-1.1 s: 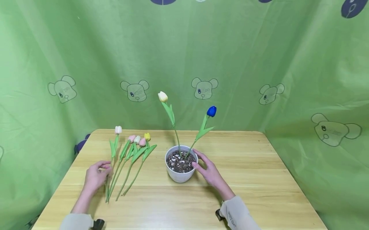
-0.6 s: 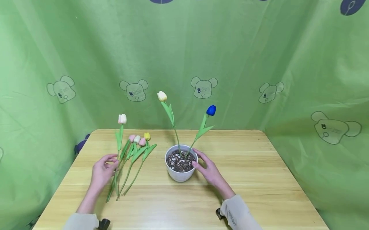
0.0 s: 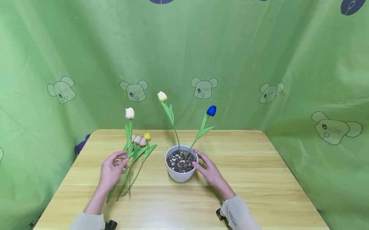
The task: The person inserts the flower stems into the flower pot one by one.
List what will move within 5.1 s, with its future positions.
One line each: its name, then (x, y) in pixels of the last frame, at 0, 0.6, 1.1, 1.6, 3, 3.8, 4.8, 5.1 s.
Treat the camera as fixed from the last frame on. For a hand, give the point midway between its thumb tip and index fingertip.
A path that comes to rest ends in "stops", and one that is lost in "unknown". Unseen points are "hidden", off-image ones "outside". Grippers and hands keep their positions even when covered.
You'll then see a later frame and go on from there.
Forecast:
pale blush-white tulip: (129, 146) (136, 138) (142, 131) (146, 127) (164, 128) (163, 130) (167, 130) (169, 130)
left hand: (138, 155) (146, 149) (155, 142) (161, 136) (177, 136) (176, 137) (178, 139) (179, 139)

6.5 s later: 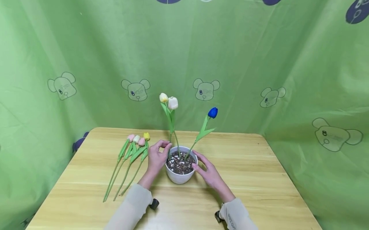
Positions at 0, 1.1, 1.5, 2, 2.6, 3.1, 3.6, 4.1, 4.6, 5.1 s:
left hand: (180, 144) (181, 142) (181, 142) (176, 143) (150, 151) (130, 162) (123, 167) stops

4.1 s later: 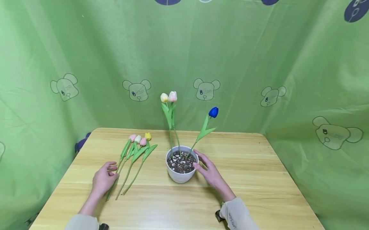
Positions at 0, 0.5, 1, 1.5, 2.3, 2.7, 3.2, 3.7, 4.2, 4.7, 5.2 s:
pink tulip: (121, 158) (121, 158) (121, 158) (121, 158) (119, 160) (119, 158) (118, 153) (121, 148) (136, 139) (161, 128) (182, 126)
left hand: (128, 168) (127, 168) (126, 168) (126, 168) (125, 167) (126, 168) (127, 164) (131, 159) (147, 154) (171, 143) (192, 138)

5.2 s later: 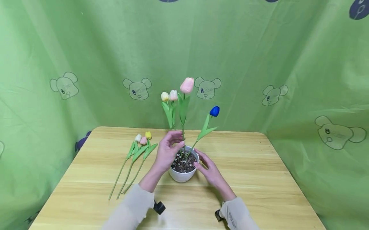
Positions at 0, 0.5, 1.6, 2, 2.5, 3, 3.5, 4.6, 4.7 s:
pink tulip: (183, 125) (192, 131) (198, 137) (199, 138) (198, 137) (199, 137) (199, 137) (210, 135) (210, 135)
left hand: (193, 138) (200, 140) (204, 146) stops

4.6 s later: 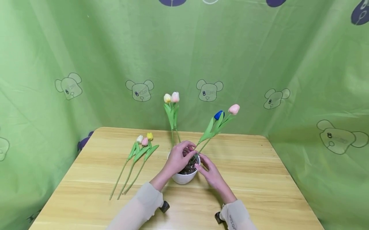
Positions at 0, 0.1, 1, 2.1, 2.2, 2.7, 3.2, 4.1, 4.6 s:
left hand: (204, 149) (204, 148) (174, 146) (132, 164) (132, 164) (136, 167) (135, 166) (136, 169) (134, 166)

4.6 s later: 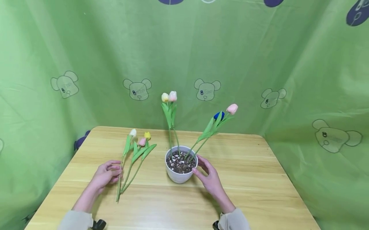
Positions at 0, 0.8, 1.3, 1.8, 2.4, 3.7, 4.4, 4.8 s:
white tulip: (124, 157) (129, 149) (136, 145) (148, 136) (162, 127) (177, 128) (182, 132) (183, 135)
left hand: (132, 166) (138, 159) (145, 156) (158, 149) (173, 137) (187, 138) (190, 142) (191, 146)

